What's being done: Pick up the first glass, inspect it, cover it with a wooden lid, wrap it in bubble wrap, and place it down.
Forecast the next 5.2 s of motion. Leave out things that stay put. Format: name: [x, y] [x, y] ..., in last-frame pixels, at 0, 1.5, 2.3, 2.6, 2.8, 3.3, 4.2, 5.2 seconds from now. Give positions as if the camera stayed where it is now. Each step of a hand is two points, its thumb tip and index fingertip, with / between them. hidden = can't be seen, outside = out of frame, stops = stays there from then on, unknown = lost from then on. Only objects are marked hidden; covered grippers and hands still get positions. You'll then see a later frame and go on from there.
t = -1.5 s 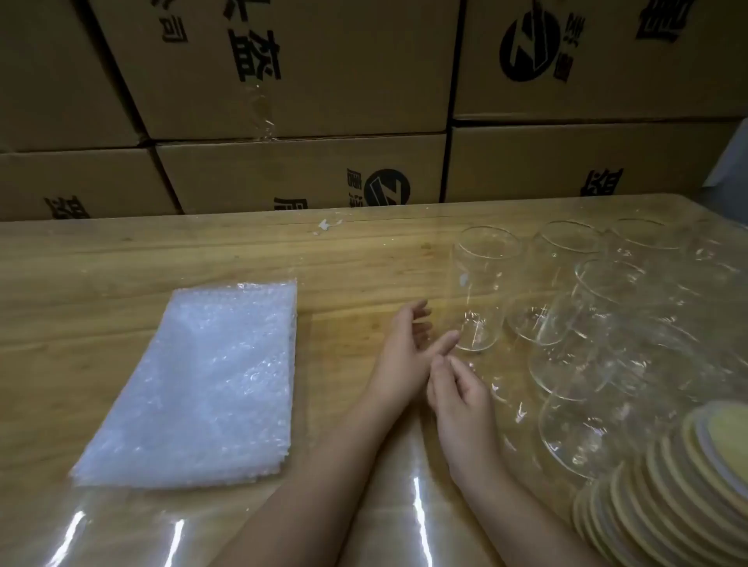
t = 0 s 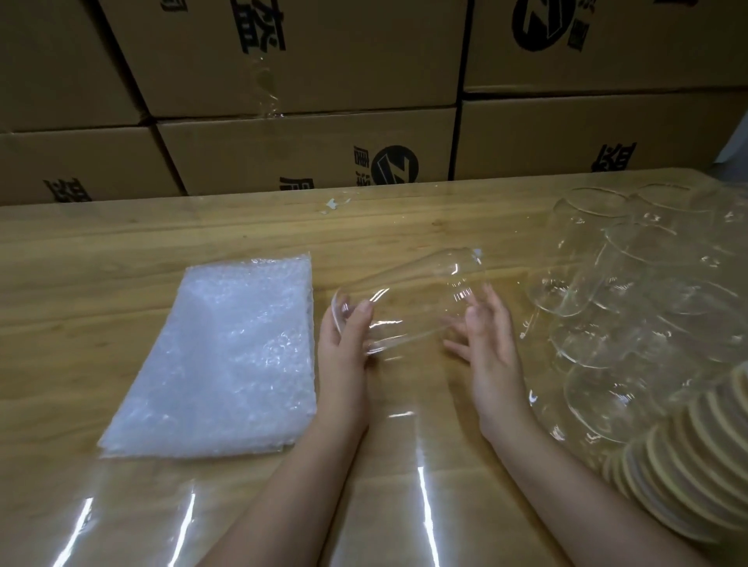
clear drinking glass: [409, 300] [408, 316] [415, 327] [407, 309] [401, 300] [447, 306] [441, 319] [422, 319]
left hand: [372, 307]/[352, 291] [341, 304]/[357, 294] [346, 299]/[354, 276] [330, 302]/[350, 287] [338, 298]/[342, 279] [400, 320]/[397, 310] [445, 345]/[432, 285] [422, 325]/[426, 282]
right hand: [473, 312]/[480, 280] [476, 307]/[465, 279] [498, 308]/[454, 297] [492, 305]/[452, 282] [474, 300]/[467, 276] [473, 310]/[473, 281] [434, 316]/[479, 279] [433, 325]/[447, 274]

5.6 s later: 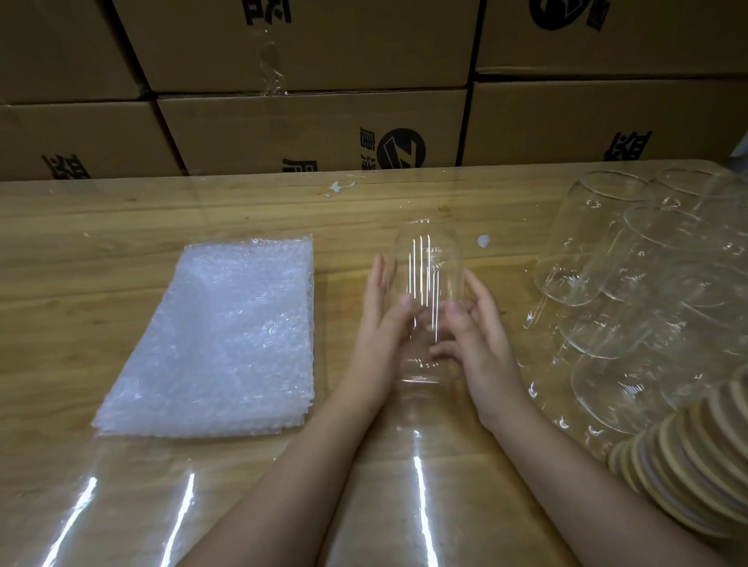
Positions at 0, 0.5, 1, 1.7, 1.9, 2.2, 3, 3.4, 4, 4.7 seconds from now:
clear drinking glass: [427, 302] [428, 305] [392, 306] [387, 308] [407, 312] [432, 314] [436, 318] [455, 320] [415, 297] [408, 316]
left hand: [423, 295]/[387, 247] [426, 297]/[411, 263] [371, 277]/[351, 256] [369, 279]/[359, 267] [438, 313]/[359, 261] [477, 351]/[391, 260] [476, 342]/[407, 256] [482, 346]/[416, 260] [465, 340]/[384, 261] [389, 290]/[405, 277]
right hand: [443, 308]/[450, 266] [451, 308]/[435, 266] [406, 348]/[423, 276] [447, 304]/[427, 286] [456, 295]/[430, 292] [461, 307]/[432, 302] [475, 290]/[451, 276] [457, 305]/[442, 297] [475, 295]/[431, 294] [434, 318]/[440, 259]

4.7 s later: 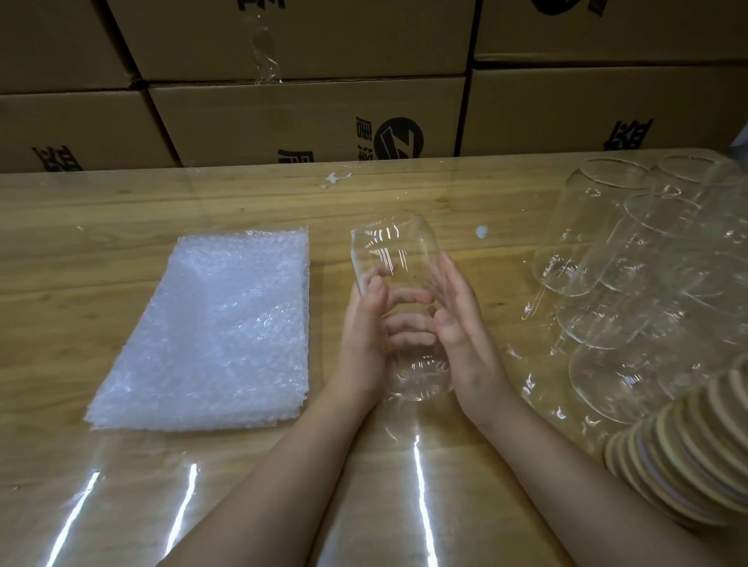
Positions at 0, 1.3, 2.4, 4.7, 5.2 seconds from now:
clear drinking glass: [404, 307] [435, 356] [394, 294] [403, 285] [406, 277]
round wooden lid: hidden outside outside hidden [406, 205]
left hand: [385, 281]/[402, 269] [435, 309]/[447, 278] [422, 303]/[353, 243] unknown
right hand: [430, 309]/[437, 250] [431, 248]/[407, 243] [408, 319]/[413, 265] [383, 330]/[427, 267] [385, 343]/[421, 265]

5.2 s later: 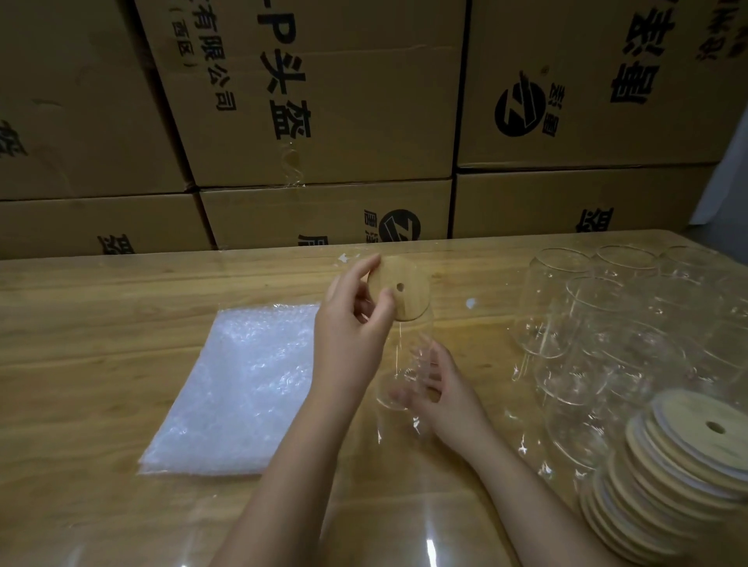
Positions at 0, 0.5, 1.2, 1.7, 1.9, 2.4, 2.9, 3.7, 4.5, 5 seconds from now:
bubble wrap pouch: [245, 386] [245, 386] [245, 386] [253, 386] [235, 369] [293, 277] [325, 229] [358, 311] [380, 299] [373, 301]
left hand: [389, 287]/[383, 250] [397, 300]/[403, 287] [357, 301]/[374, 290] [292, 363]/[290, 362] [259, 341]/[273, 344] [245, 238]/[272, 246] [378, 275]/[358, 263] [337, 286]/[345, 309] [369, 249]/[369, 296] unknown
right hand: [387, 395]/[417, 332] [390, 393]/[414, 334] [389, 393]/[416, 333] [391, 387]/[418, 331] [421, 365]/[444, 318] [375, 290]/[382, 240] [406, 252]/[418, 271] [393, 266]/[417, 296] [373, 298]/[341, 297] unknown

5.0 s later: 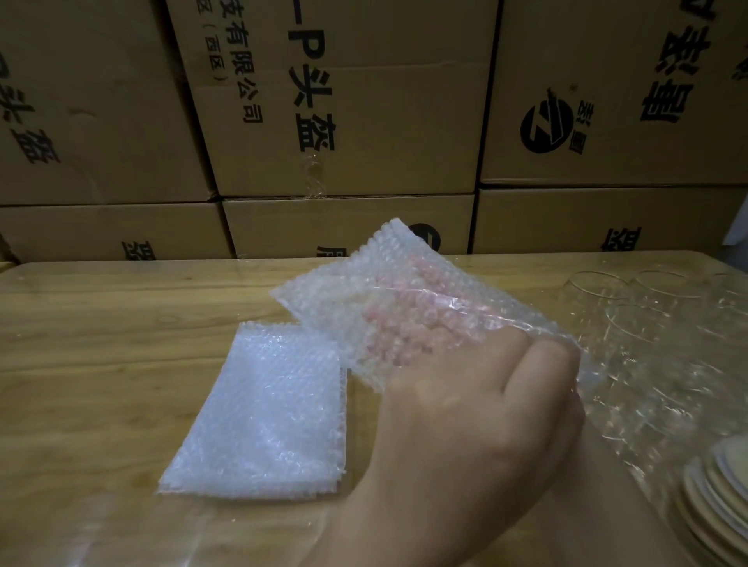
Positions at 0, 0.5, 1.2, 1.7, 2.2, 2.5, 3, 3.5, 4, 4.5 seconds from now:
clear drinking glass: [430, 381] [430, 381] [423, 375] [495, 210] [412, 272] [414, 290] [438, 341] [439, 332] [422, 357] [434, 386]
round wooden lid: hidden hidden [420, 326] [614, 197] [525, 215] [475, 236] [453, 274] [476, 263] [421, 310] [434, 334]
bubble wrap pouch: [431, 341] [422, 341] [371, 351] [358, 335] [350, 335] [369, 332] [416, 369] [414, 367] [416, 365] [431, 387]

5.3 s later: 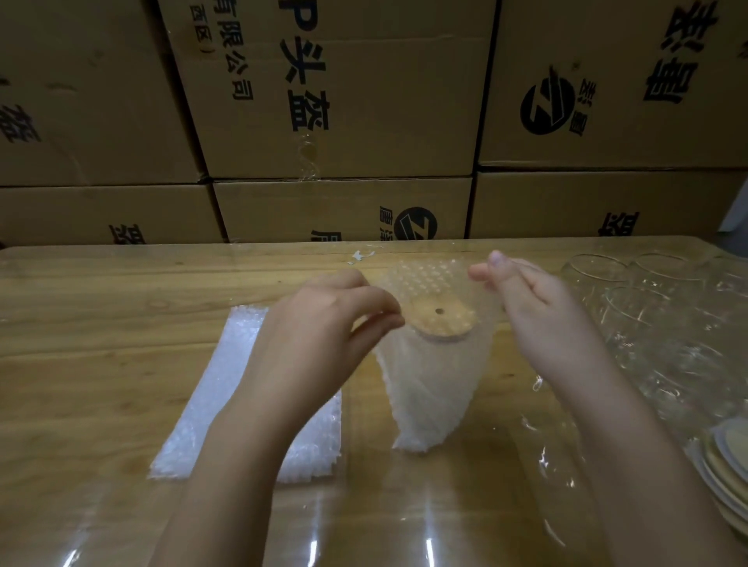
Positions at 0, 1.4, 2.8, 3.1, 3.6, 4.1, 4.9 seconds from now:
clear drinking glass: [435, 368] [407, 390] [411, 382] [412, 385] [414, 386] [423, 376] [425, 374]
round wooden lid: [439, 313] [411, 335] [416, 327] [417, 328] [418, 330] [429, 319] [427, 319]
bubble wrap pouch: [432, 354] [406, 386] [409, 367] [406, 367] [407, 368] [419, 360] [433, 358]
left hand: [401, 315]/[400, 316] [362, 324]/[371, 328] [353, 302]/[354, 307] [348, 316]/[348, 312] [331, 305]/[339, 299] [346, 295]/[352, 290] [448, 369]/[412, 280]
right hand: [496, 252]/[464, 268] [386, 368]/[396, 327] [492, 292]/[470, 301] [468, 305]/[463, 312] [479, 296]/[471, 298] [483, 281]/[488, 278] [460, 343]/[448, 355]

